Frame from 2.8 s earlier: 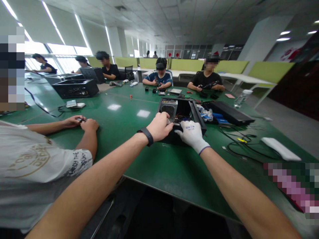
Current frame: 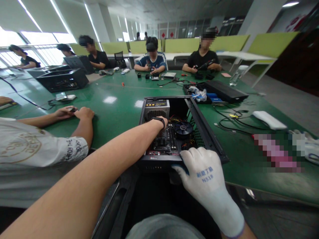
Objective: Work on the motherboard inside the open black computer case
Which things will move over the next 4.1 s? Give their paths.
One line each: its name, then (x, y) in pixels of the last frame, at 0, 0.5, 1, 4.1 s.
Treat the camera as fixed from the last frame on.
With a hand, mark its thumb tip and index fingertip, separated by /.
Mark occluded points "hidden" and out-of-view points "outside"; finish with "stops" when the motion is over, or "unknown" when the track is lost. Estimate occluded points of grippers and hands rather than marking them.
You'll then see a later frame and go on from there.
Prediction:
left hand: (162, 138)/(162, 128) (165, 138)/(162, 129) (162, 138)/(161, 128) (172, 128)/(167, 126)

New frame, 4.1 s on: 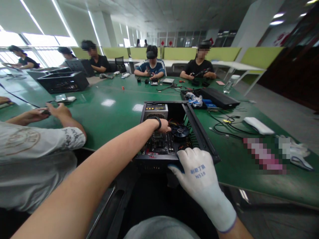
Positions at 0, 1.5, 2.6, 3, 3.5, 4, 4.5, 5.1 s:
open black computer case: (172, 134) (166, 97) (173, 137) stops
left hand: (170, 131)/(166, 129) (147, 115)/(147, 118) (162, 135)/(163, 131) (158, 142)/(159, 135) (162, 142)/(161, 135) (159, 143)/(160, 135) (162, 143)/(161, 135) (164, 143)/(160, 135)
right hand: (174, 164)/(181, 160) (167, 101)/(169, 97) (179, 170)/(181, 164) stops

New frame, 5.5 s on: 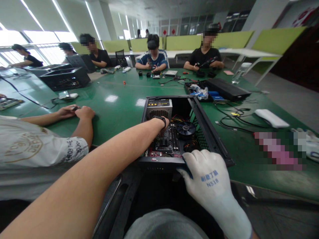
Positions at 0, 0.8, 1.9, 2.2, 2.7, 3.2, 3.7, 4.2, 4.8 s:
open black computer case: (178, 133) (177, 132) (167, 87) (166, 89) (170, 109) (174, 128) (175, 132) stops
left hand: (168, 137)/(163, 131) (176, 124)/(172, 121) (157, 116)/(155, 123) (153, 116)/(154, 115) (161, 99)/(159, 93) unknown
right hand: (183, 167)/(186, 161) (181, 167)/(187, 162) (168, 92)/(171, 87) (167, 94)/(170, 89) (169, 122)/(175, 117) (175, 155)/(181, 150) (177, 164)/(184, 160) stops

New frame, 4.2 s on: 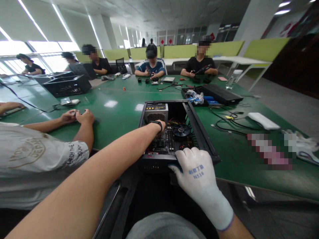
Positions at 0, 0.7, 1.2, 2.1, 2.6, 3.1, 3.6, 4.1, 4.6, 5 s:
open black computer case: (172, 134) (172, 134) (172, 134) (172, 134) (172, 134) (172, 134) (172, 134) (169, 131) (162, 100) (162, 91)
left hand: (157, 139)/(160, 133) (158, 140)/(160, 132) (161, 139)/(164, 133) (157, 135)/(161, 131) (156, 138)/(159, 131) (159, 139)/(159, 131) (161, 139)/(159, 134) (169, 118)/(168, 118) (154, 114)/(153, 120) (148, 119)/(149, 125)
right hand: (173, 164)/(180, 161) (174, 163)/(179, 160) (173, 163)/(179, 159) (174, 164)/(179, 160) (174, 164)/(179, 159) (174, 164)/(179, 159) (173, 164)/(178, 159) (172, 152)/(178, 148) (164, 107)/(168, 102) (163, 95)/(165, 91)

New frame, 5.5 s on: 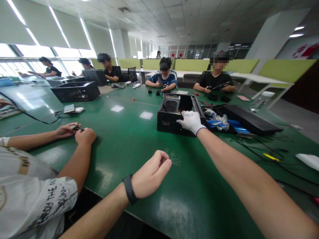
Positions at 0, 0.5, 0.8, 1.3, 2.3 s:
open black computer case: (179, 114) (190, 151) (203, 188) (211, 213) (212, 214)
left hand: (170, 161)/(169, 162) (188, 152)/(183, 143) (186, 174)/(184, 166) (181, 189)/(178, 171) unknown
right hand: (179, 121)/(183, 115) (189, 171)/(197, 164) (205, 235)/(217, 228) outside outside

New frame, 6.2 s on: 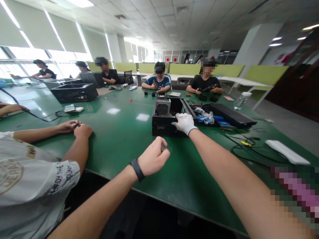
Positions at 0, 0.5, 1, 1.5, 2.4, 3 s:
open black computer case: (172, 116) (171, 109) (175, 125) (184, 160) (186, 166) (187, 167)
small CPU chip: (162, 147) (155, 155) (160, 126) hidden hidden hidden
left hand: (166, 150)/(166, 147) (160, 157)/(159, 153) (165, 132)/(162, 122) (171, 155)/(172, 144) (167, 165)/(166, 153) (165, 164)/(167, 154)
right hand: (174, 123)/(177, 118) (172, 115)/(174, 111) (172, 135)/(178, 130) (186, 193)/(194, 188) (189, 211)/(198, 206) (189, 211)/(198, 207)

